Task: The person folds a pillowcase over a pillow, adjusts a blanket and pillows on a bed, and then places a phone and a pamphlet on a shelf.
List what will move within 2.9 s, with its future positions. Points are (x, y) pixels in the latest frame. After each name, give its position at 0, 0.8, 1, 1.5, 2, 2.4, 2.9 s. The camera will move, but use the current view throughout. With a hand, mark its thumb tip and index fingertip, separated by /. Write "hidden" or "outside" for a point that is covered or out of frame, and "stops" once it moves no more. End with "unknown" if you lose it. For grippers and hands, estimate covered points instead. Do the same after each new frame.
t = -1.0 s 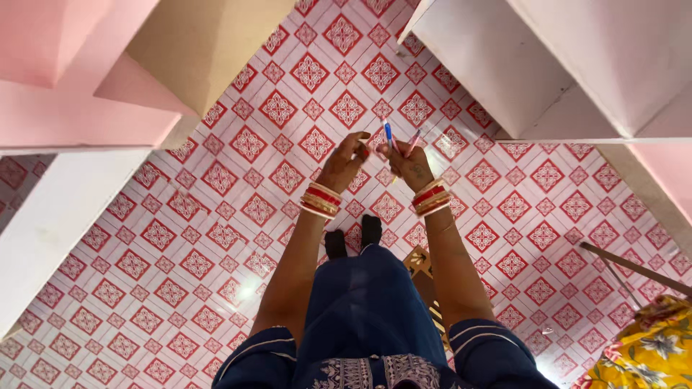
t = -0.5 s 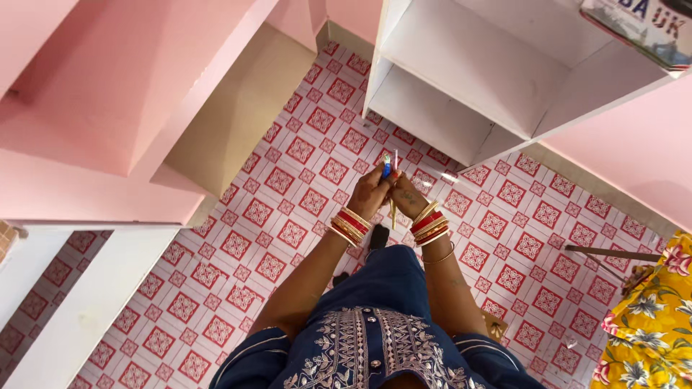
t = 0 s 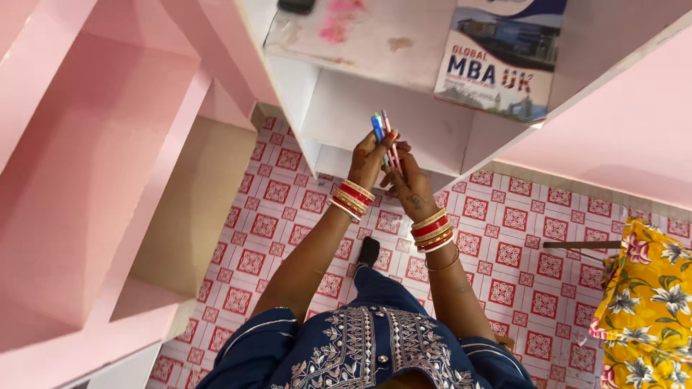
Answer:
bunch of colorful pens: (385, 140) outside outside (502, 3) stops
left hand: (392, 134)/(398, 134) (463, 75)/(463, 47) (464, 74)/(463, 46) (456, 73)/(462, 37) (451, 73)/(458, 43) (441, 77)/(448, 51) (347, 139)/(321, 108)
right hand: (388, 166)/(390, 152) (503, 19)/(502, 4) (505, 8)/(505, 2) (469, 44)/(476, 25) (472, 46)/(484, 29) (455, 57)/(460, 44) (325, 121)/(316, 99)

